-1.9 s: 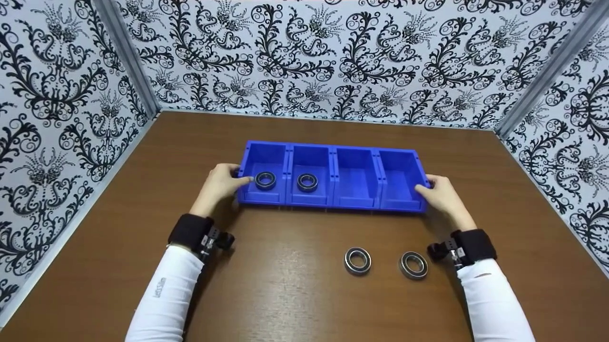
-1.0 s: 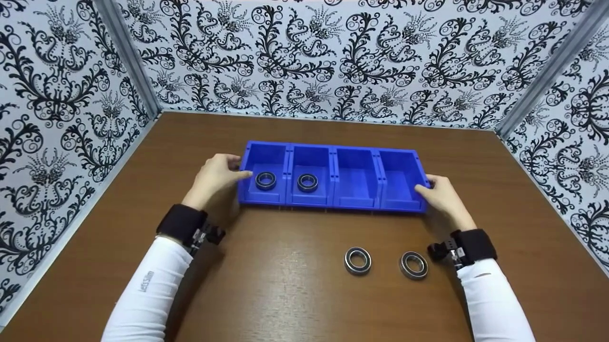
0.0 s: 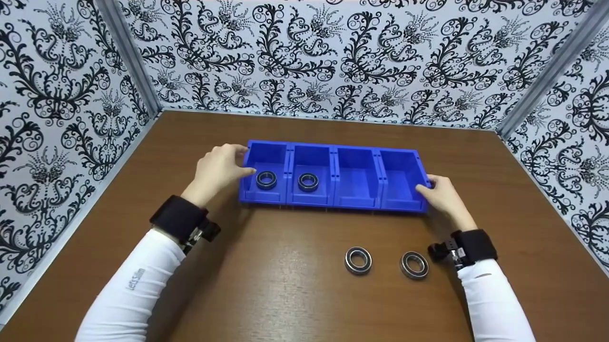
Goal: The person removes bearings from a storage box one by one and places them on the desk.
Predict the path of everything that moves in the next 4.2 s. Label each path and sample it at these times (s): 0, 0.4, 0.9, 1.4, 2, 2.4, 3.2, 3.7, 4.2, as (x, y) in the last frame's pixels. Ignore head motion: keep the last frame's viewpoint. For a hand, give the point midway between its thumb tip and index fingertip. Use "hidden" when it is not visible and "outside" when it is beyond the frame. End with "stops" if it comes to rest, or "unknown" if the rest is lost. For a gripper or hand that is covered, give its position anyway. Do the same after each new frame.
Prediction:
left hand: (252, 162) (262, 163) (280, 164) (294, 167) (307, 171) (313, 173) (318, 173) (319, 176) (317, 180)

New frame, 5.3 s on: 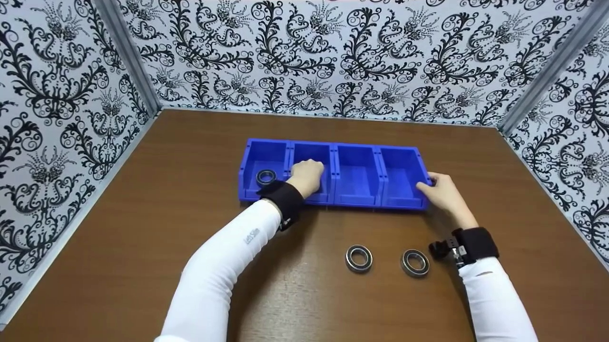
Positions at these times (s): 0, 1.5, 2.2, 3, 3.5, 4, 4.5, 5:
left hand: (318, 178) (319, 180) (319, 179) (320, 177) (320, 172) (322, 170) stops

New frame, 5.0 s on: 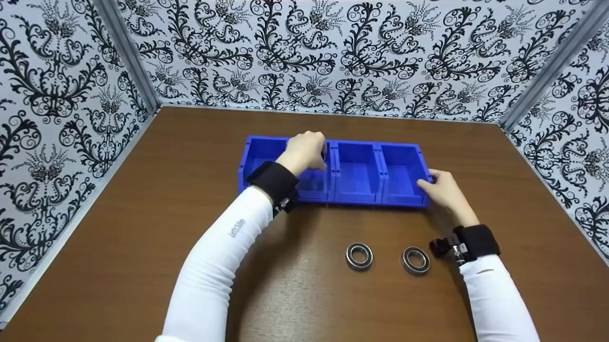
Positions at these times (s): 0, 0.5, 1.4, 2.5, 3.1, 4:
metal ball bearing: (322, 150) (321, 150) (321, 153) (319, 165) (319, 172) (317, 189)
left hand: (324, 164) (324, 164) (324, 166) (321, 177) (323, 183) (322, 198)

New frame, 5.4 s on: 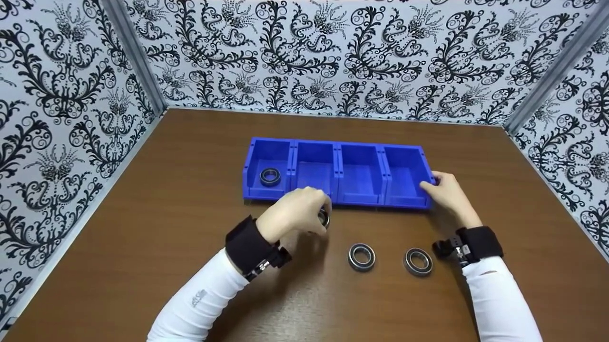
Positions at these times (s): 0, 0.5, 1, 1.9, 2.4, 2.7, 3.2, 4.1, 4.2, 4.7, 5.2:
metal ball bearing: (322, 218) (323, 227) (322, 234) (321, 243) (320, 246) (321, 247) (321, 249) stops
left hand: (327, 228) (327, 237) (326, 245) (324, 252) (323, 254) (323, 255) (322, 256) (319, 259) stops

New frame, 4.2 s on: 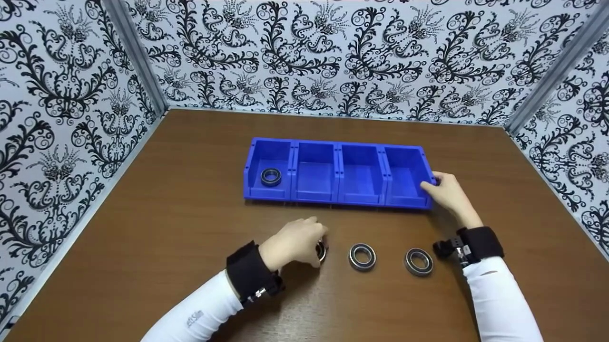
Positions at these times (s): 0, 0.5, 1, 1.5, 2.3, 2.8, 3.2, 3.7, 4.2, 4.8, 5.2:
left hand: (320, 259) (320, 260) (318, 260) (318, 260) (318, 253) (316, 239) (310, 223) (303, 205) (295, 190) (283, 175) (280, 171)

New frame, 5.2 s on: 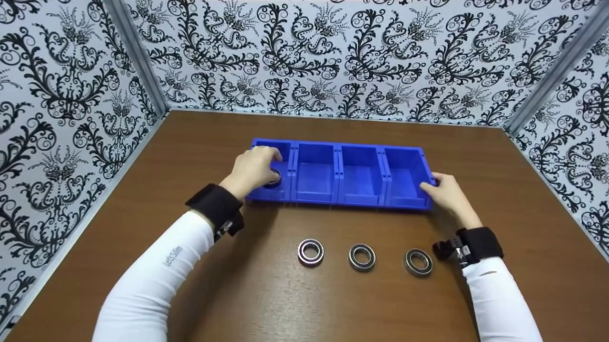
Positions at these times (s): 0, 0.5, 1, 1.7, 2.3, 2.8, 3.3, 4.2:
metal ball bearing: (273, 180) (273, 180) (273, 180) (280, 176) (280, 176) hidden hidden (280, 168)

